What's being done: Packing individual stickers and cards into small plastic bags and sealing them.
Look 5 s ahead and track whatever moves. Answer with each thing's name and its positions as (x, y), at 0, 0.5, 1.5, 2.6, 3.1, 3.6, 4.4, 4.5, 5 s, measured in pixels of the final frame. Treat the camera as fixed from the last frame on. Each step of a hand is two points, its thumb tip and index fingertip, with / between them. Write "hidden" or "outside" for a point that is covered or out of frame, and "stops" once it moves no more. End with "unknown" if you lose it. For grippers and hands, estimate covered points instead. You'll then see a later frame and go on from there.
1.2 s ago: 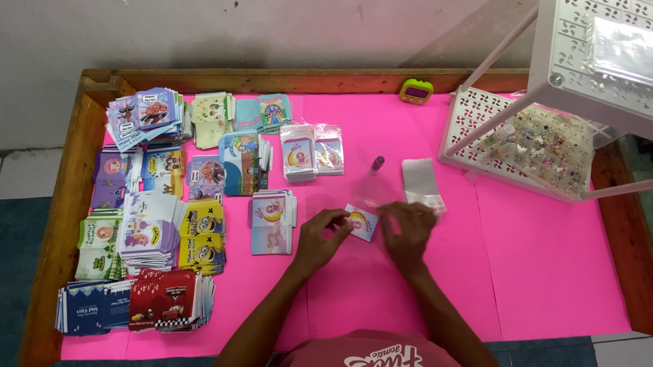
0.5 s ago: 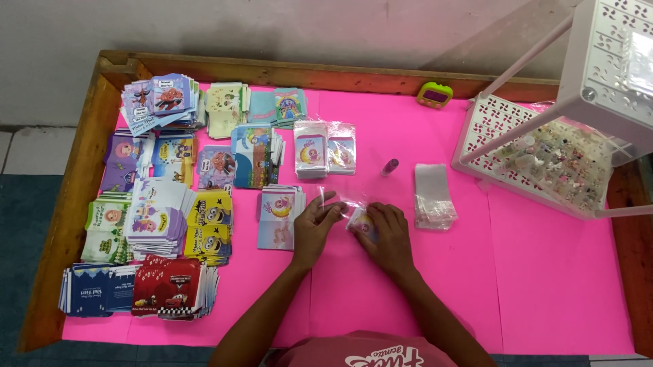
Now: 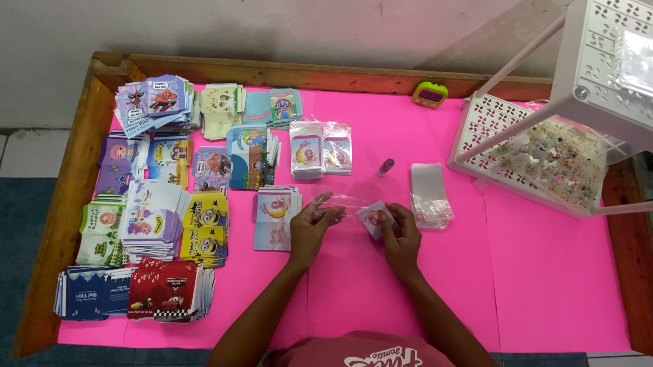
small card with girl and yellow moon: (377, 219) (374, 220) (356, 216) (353, 214) (357, 213) stops
small clear plastic bag: (342, 205) (344, 204) (355, 215) (358, 215) (362, 215) stops
left hand: (336, 210)/(330, 195) (339, 211)/(334, 196) (338, 213)/(325, 187) (352, 223)/(342, 200) (348, 218)/(342, 204) (345, 216)/(338, 201) (349, 219)/(342, 205) stops
right hand: (382, 216)/(389, 205) (384, 217)/(392, 204) (372, 225)/(383, 202) (366, 226)/(383, 198) (369, 222)/(385, 202) stops

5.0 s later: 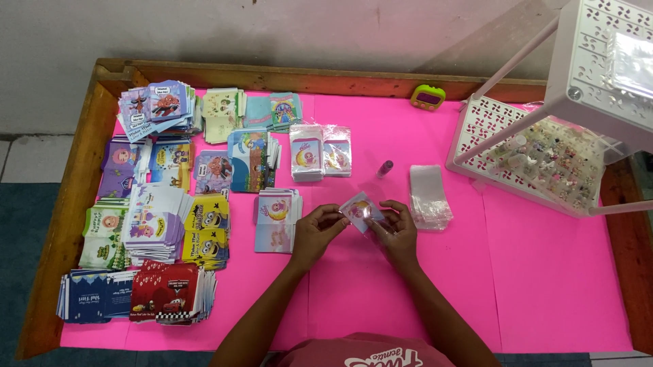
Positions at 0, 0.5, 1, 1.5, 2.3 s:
small card with girl and yellow moon: (360, 212) (358, 213) (356, 216) (337, 203) (356, 218)
small clear plastic bag: (364, 215) (364, 217) (364, 219) (340, 199) (357, 213)
right hand: (367, 222)/(383, 203) (365, 223)/(383, 205) (365, 225)/(385, 209) (382, 216)/(377, 203) (374, 220)/(374, 224)

